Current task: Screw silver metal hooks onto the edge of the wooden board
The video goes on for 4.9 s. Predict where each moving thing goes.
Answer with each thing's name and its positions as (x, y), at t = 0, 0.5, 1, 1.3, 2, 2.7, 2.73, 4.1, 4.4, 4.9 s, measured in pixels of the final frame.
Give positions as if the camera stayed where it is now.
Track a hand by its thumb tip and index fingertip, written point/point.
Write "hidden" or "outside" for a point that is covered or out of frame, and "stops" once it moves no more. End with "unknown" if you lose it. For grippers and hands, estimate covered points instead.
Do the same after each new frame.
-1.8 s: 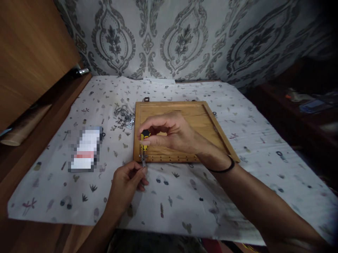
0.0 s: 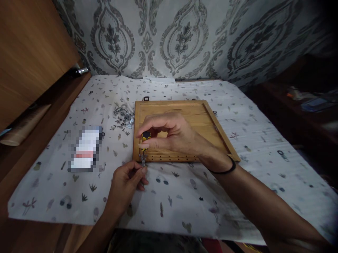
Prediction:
right hand: (137, 147)/(137, 139) (138, 145)/(139, 143) (139, 150)/(136, 146) (141, 140)/(135, 139) (148, 140)/(135, 146) (137, 147)/(141, 143) (136, 147)/(141, 143) (138, 148)/(139, 141) (143, 145)/(136, 140) (140, 144)/(138, 141)

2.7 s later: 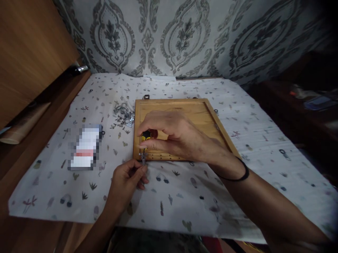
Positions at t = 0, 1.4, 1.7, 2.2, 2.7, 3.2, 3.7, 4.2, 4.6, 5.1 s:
yellow and black screwdriver: (146, 139) (145, 139) (146, 141) (144, 141) (146, 140) (146, 142) (145, 140) (150, 137) (171, 140) (177, 153)
left hand: (149, 166)/(145, 174) (149, 166)/(145, 174) (149, 166)/(145, 174) (149, 166)/(145, 174) (148, 166)/(145, 174) (149, 166)/(145, 174) (148, 165)/(145, 174) (150, 166)/(144, 174) (145, 165)/(142, 169) (107, 129)/(114, 130)
right hand: (136, 145)/(141, 142) (138, 146)/(139, 139) (143, 143)/(136, 138) (140, 143)/(138, 139) (137, 147)/(145, 139) (144, 150)/(136, 143) (138, 148)/(141, 142) (143, 132)/(142, 124) (166, 113)/(164, 122) (168, 131)/(165, 139)

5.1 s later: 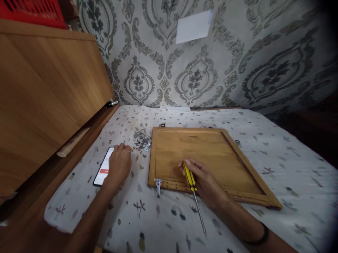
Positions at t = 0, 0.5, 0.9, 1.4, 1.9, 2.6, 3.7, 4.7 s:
yellow and black screwdriver: (192, 185) (192, 185) (190, 181) (191, 177) (191, 178) (192, 178) (195, 174) (171, 169)
left hand: (128, 152)/(133, 153) (132, 152)/(135, 156) (148, 166)/(150, 166) (156, 179)/(156, 179) (158, 181)/(161, 183) (159, 181)/(162, 182) (159, 184)/(162, 185) (156, 183)/(160, 184)
right hand: (182, 160)/(180, 168) (183, 160)/(180, 167) (184, 159)/(181, 164) (195, 158)/(189, 162) (195, 157)/(189, 162) (194, 157)/(190, 163) (201, 154)/(196, 158) (172, 159)/(171, 156)

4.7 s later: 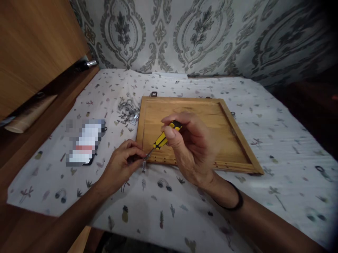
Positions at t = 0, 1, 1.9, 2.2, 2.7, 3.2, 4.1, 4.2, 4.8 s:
yellow and black screwdriver: (160, 141) (145, 143) (142, 145) (142, 146) (142, 145) (141, 144) (146, 143) stops
small metal screw: (145, 157) (145, 156) (142, 159) (142, 159) (142, 158) (134, 162) (139, 163) stops
left hand: (142, 158)/(147, 158) (144, 158)/(147, 159) (138, 165)/(145, 157) (142, 160)/(146, 159) (142, 159)/(148, 158) (139, 164)/(142, 165) (143, 172)/(144, 176) stops
right hand: (163, 128)/(162, 124) (148, 137)/(132, 126) (146, 141)/(135, 132) (143, 140)/(132, 132) (137, 142)/(148, 135) (145, 136)/(131, 129) (148, 137)/(142, 131) (147, 138)/(146, 133) (145, 138)/(143, 131)

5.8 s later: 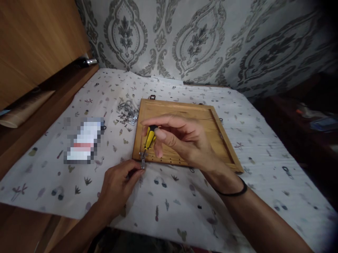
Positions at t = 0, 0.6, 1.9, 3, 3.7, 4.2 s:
right hand: (153, 133)/(141, 125) (153, 135)/(141, 125) (151, 137)/(142, 128) (152, 138)/(141, 131) (149, 141)/(142, 134) (151, 140)/(140, 131)

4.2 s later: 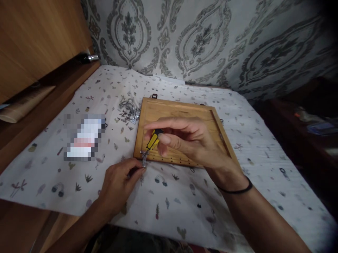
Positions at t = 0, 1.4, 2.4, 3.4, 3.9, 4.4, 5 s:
small metal screw: (144, 155) (144, 155) (139, 154) (136, 152) (136, 154) (137, 159) (148, 156)
left hand: (143, 168)/(145, 170) (144, 166)/(143, 173) (143, 168)/(143, 173) (142, 167)/(143, 174) (141, 166)/(144, 172) (99, 155)/(105, 145) (142, 168)/(145, 171)
right hand: (157, 139)/(146, 130) (153, 140)/(144, 132) (152, 141)/(142, 134) (149, 134)/(145, 133) (150, 140)/(142, 134) (149, 142)/(139, 134) (149, 141)/(146, 139)

